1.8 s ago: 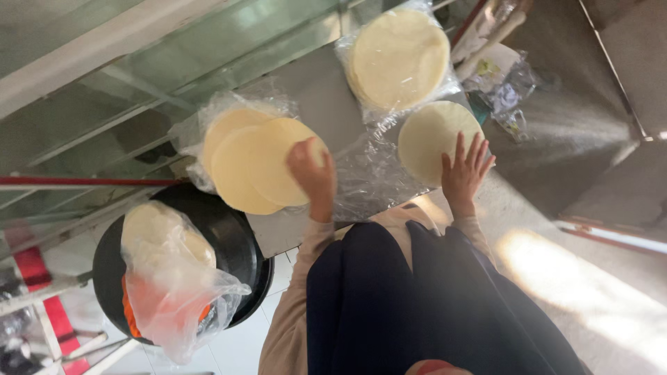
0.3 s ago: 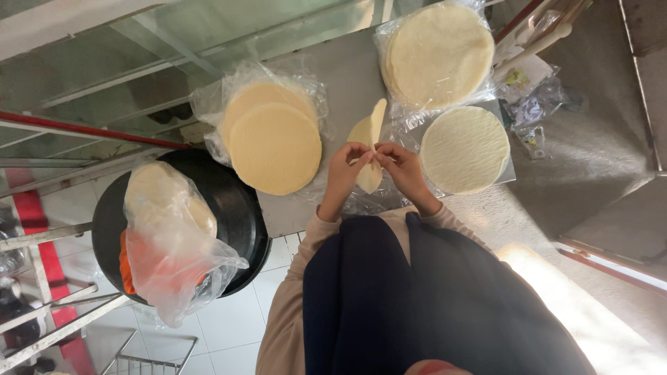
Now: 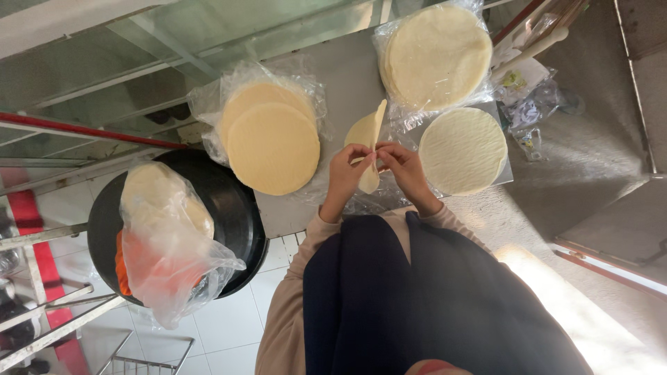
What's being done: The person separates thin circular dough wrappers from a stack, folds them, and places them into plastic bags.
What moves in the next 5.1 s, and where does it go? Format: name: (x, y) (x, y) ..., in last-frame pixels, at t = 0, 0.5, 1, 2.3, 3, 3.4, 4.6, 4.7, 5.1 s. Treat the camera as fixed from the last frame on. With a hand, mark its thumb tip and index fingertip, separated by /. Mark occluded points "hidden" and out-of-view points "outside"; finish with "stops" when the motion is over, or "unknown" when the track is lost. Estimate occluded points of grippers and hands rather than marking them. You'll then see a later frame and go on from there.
thin round dough wrapper: (367, 144) (366, 143) (369, 142) (300, 167) (353, 147) (367, 146) (370, 148) (371, 150) (391, 145)
thin round dough wrapper: hidden hidden hidden (496, 159) (463, 151) stops
left hand: (373, 156)/(369, 151) (370, 156)/(369, 153) (372, 153)/(372, 144) (253, 145)/(269, 127) (344, 144)/(345, 140) (377, 153)/(376, 150) (364, 141)/(364, 136) (367, 142)/(365, 136) (392, 184)/(387, 156)
right hand: (382, 153)/(375, 153) (381, 156)/(379, 156) (376, 151)/(379, 152) (535, 153)/(540, 140) (422, 145)/(429, 151) (391, 161)/(394, 153) (383, 169)/(388, 152) (384, 163)/(388, 154) (405, 148)/(395, 144)

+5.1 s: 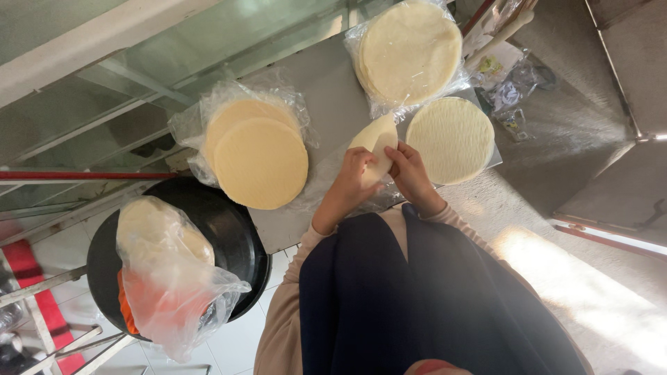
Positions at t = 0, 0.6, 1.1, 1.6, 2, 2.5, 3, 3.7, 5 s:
thin round dough wrapper: (376, 146) (365, 150) (363, 155) (366, 156) (367, 152) (365, 149) stops
left hand: (381, 184)/(372, 158) (374, 166)/(370, 161) (362, 158)/(366, 156) (368, 161)/(371, 158) (378, 164)/(379, 160) (377, 163)/(374, 159) (377, 163)/(377, 161) (380, 165)/(379, 164) (374, 161)/(369, 161)
right hand: (390, 147)/(381, 144) (384, 155)/(378, 157) (370, 170)/(374, 155) (376, 164)/(379, 157) (385, 160)/(385, 157) (382, 161)/(380, 158) (386, 159)/(383, 159) (388, 159)/(385, 159) (382, 162)/(378, 163)

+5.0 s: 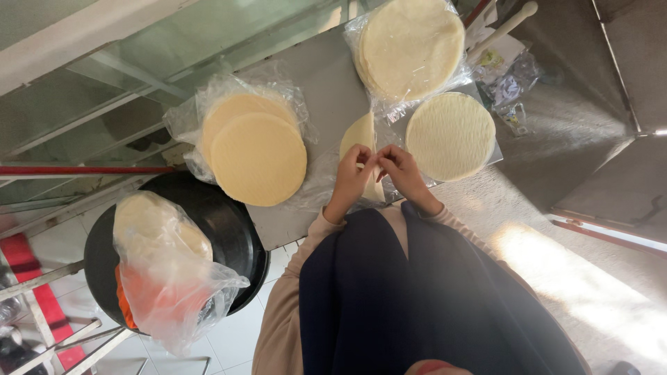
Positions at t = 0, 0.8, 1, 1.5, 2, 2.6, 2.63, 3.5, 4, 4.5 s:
thin round dough wrapper: (362, 148) (366, 147) (370, 152) (364, 158) (359, 149) (274, 180) (271, 181) (324, 167) (392, 172) (427, 143)
thin round dough wrapper: hidden hidden hidden hidden (369, 147) (474, 135) (494, 130) (445, 133) (450, 138) (450, 138)
left hand: (374, 157)/(369, 156) (373, 155)/(372, 153) (362, 152)/(367, 153) (372, 150)/(370, 161) (325, 149)/(336, 145) (237, 165)/(254, 147) (234, 166)/(251, 147) (321, 156)/(320, 138) (389, 167)/(402, 152) (413, 129)/(420, 123)
right hand: (382, 157)/(378, 158) (386, 149)/(389, 155) (390, 146)/(388, 151) (376, 146)/(377, 143) (401, 125)/(396, 131) (510, 117)/(500, 113) (517, 113)/(509, 111) (411, 146)/(411, 138) (434, 151)/(431, 126) (477, 139)/(479, 132)

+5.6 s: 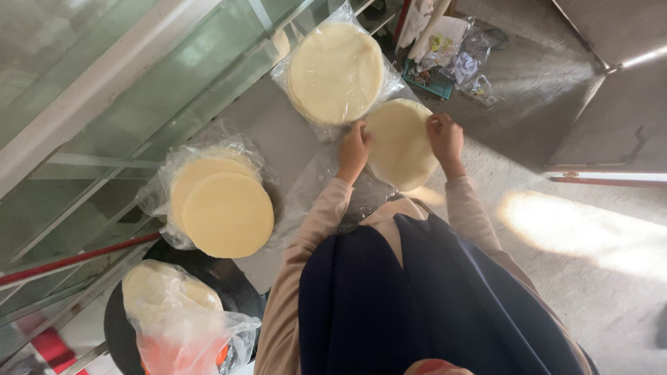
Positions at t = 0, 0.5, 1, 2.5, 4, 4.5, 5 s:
bunch of round yellow dough wrappers: (228, 215) (228, 215) (229, 218) (193, 230) (226, 240) (163, 303) (206, 258)
thin round dough wrapper: hidden hidden hidden hidden (224, 241) (386, 121) (365, 162)
left hand: (371, 132)/(367, 123) (370, 136)/(365, 120) (256, 197)/(238, 196) (208, 254)/(200, 251) (179, 269)/(175, 256) (128, 324)/(125, 310) (177, 274)/(172, 258)
right hand: (431, 120)/(432, 118) (426, 120)/(430, 115) (368, 146)/(364, 133) (217, 247)/(216, 247) (238, 193)/(236, 192) (385, 129)/(379, 123) (349, 169)/(348, 161)

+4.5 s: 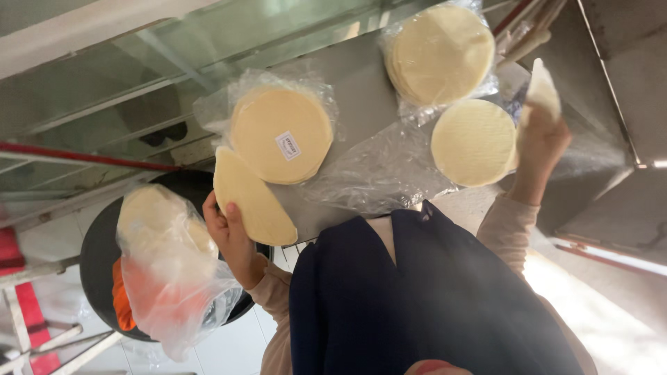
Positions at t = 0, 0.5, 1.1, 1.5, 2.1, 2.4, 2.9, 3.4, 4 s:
bunch of round yellow dough wrappers: (251, 200) (305, 174) (328, 166) (337, 151) (337, 150) (339, 150) (344, 154) (350, 157) (405, 124)
thin round dough wrapper: (539, 104) (481, 143) stops
bunch of round yellow dough wrappers: hidden hidden hidden hidden hidden hidden hidden (339, 154) (293, 150)
left hand: (231, 201)/(224, 188) (288, 173)/(281, 158) (328, 174)/(307, 149) (341, 177)/(333, 167) (349, 177)/(344, 176) (349, 179)/(346, 176) (347, 181)/(345, 178) (339, 165)/(333, 159) (285, 161)/(265, 151)
right hand: (529, 113)/(522, 106) (453, 147)/(454, 139) (388, 167)/(386, 152) (350, 184)/(348, 168) (358, 175)/(355, 172) (354, 176)/(355, 172) (352, 171)/(354, 167) (368, 161)/(363, 159) (422, 125)/(415, 121)

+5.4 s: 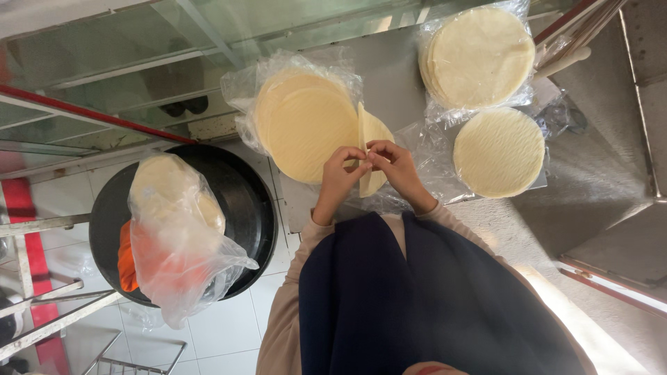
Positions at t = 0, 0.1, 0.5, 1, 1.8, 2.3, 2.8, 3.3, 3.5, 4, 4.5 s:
bunch of round yellow dough wrappers: (373, 148) (373, 148) (374, 148) (374, 147) (370, 149) (366, 146) (333, 160) (305, 164) (321, 161) (327, 158) (342, 155)
thin round dough wrapper: hidden hidden hidden hidden hidden (376, 148) (434, 152) (545, 143) (503, 157) (499, 155) (504, 155)
left hand: (368, 162)/(364, 158) (368, 161)/(364, 158) (364, 158)/(361, 154) (357, 155)/(360, 156) (354, 155)/(352, 154) (349, 152)/(348, 155) (277, 158)/(294, 138) (284, 159)/(293, 142) (307, 159)/(313, 146) (337, 163)/(339, 153) (364, 168)/(362, 170)
right hand: (372, 155)/(368, 154) (372, 154)/(368, 153) (370, 154)/(365, 152) (368, 162)/(365, 156) (384, 147)/(381, 147) (359, 153)/(363, 153) (490, 130)/(467, 117) (505, 143)/(510, 140) (471, 153)/(475, 151) (458, 156)/(465, 152) (375, 177)/(373, 167)

